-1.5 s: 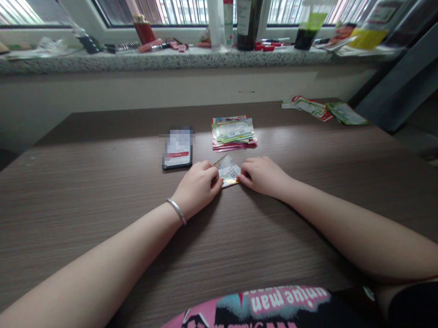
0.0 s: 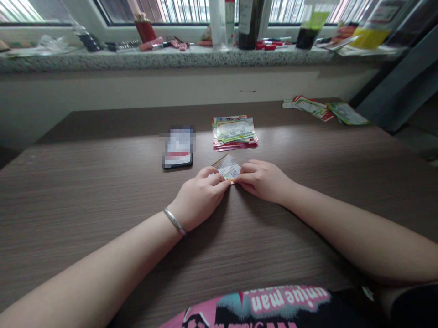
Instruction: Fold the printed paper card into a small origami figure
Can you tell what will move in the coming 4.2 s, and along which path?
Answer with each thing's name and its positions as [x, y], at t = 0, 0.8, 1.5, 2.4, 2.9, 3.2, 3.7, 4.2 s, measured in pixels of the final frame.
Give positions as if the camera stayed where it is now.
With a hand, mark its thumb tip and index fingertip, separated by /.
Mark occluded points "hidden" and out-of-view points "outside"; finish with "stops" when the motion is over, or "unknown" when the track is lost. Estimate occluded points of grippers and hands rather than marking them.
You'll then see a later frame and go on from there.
left hand: [226, 190]/[231, 187] [229, 195]/[234, 183] [229, 195]/[237, 182] [227, 197]/[236, 184] [228, 196]/[240, 184] [229, 194]/[239, 184] [213, 193]/[226, 188] [201, 194]/[215, 195]
right hand: [238, 183]/[236, 184] [248, 181]/[244, 183] [248, 183]/[240, 183] [261, 175]/[257, 181] [251, 182]/[243, 184] [247, 184]/[249, 187] [249, 181]/[248, 185] [250, 182]/[248, 185]

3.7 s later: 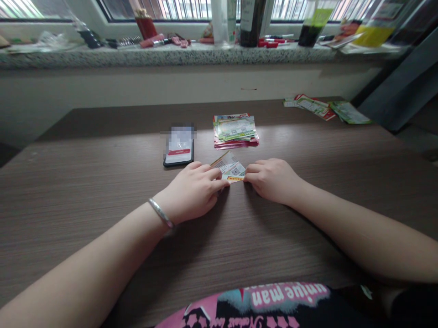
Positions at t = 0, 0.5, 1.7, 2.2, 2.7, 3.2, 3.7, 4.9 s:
left hand: [215, 190]/[228, 186] [203, 192]/[217, 192] [223, 191]/[232, 186] [216, 192]/[226, 190] [209, 191]/[217, 195] [208, 193]/[211, 198] [218, 192]/[230, 187] [212, 193]/[225, 189]
right hand: [251, 179]/[249, 183] [252, 180]/[250, 183] [251, 183]/[248, 183] [252, 182]/[247, 182] [253, 182]/[249, 183] [252, 182]/[249, 182] [241, 189]/[230, 184] [262, 176]/[255, 181]

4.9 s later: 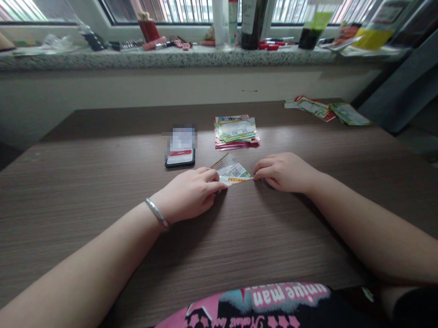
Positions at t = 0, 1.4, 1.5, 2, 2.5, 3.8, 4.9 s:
folded printed paper card: [231, 169] [236, 172] [237, 171] [237, 172] [242, 173] [242, 172] [244, 180]
left hand: [213, 193]/[226, 189] [223, 199]/[229, 174] [223, 198]/[230, 173] [219, 193]/[231, 190] [218, 191]/[233, 186] [225, 194]/[239, 186] [231, 203]/[244, 189]
right hand: [263, 177]/[255, 181] [253, 178]/[239, 170] [257, 173]/[240, 166] [251, 178]/[245, 180] [250, 181]/[253, 183] [247, 172]/[254, 173] [245, 180]/[250, 181]

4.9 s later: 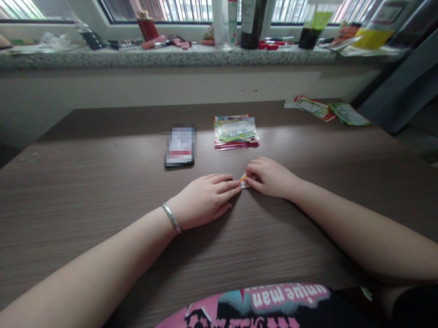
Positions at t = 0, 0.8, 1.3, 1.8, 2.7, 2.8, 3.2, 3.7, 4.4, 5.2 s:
folded printed paper card: [244, 180] [243, 180] [243, 181] [242, 182] [241, 172] [241, 172] [238, 172] stops
left hand: [230, 204]/[243, 190] [231, 201]/[242, 189] [227, 200]/[242, 190] [219, 196]/[238, 194] [230, 203]/[241, 189] [230, 202]/[240, 189] [231, 203]/[236, 196] stops
right hand: [244, 180]/[250, 181] [244, 180]/[249, 180] [245, 180]/[249, 180] [244, 181]/[251, 181] [241, 177]/[245, 176] [241, 177]/[245, 176] [245, 181]/[243, 181] [246, 179]/[240, 182] [247, 188]/[240, 190] [251, 182]/[242, 185]

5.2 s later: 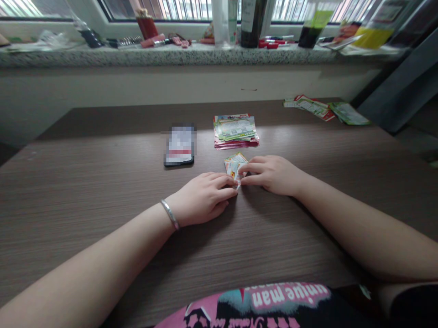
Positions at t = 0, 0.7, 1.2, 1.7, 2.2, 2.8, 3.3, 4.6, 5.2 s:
left hand: [228, 200]/[238, 196] [227, 201]/[237, 198] [227, 201]/[237, 199] [226, 201]/[237, 199] [226, 202]/[236, 199] [226, 196]/[234, 186] [218, 192]/[226, 192] [214, 192]/[227, 190] [214, 191]/[224, 192]
right hand: [251, 181]/[241, 184] [252, 179]/[242, 180] [256, 174]/[247, 175] [260, 168]/[250, 171] [262, 166]/[254, 166] [246, 189]/[236, 187] [248, 184]/[236, 183] [250, 181]/[237, 181] [261, 173]/[250, 176]

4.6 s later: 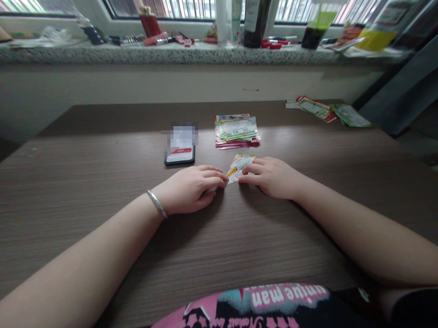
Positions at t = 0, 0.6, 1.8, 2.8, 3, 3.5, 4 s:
folded printed paper card: [239, 168] [240, 168] [241, 169] [234, 178] [234, 180] [235, 180] [236, 184]
left hand: [214, 191]/[227, 190] [214, 191]/[224, 192] [220, 190]/[225, 193] [223, 194]/[233, 181] [224, 198]/[234, 182] [227, 192]/[232, 180] [227, 194]/[231, 173]
right hand: [250, 181]/[238, 181] [262, 174]/[251, 176] [263, 171]/[260, 177] [246, 180]/[236, 165] [246, 181]/[237, 169] [247, 174]/[242, 177] [244, 189]/[235, 176]

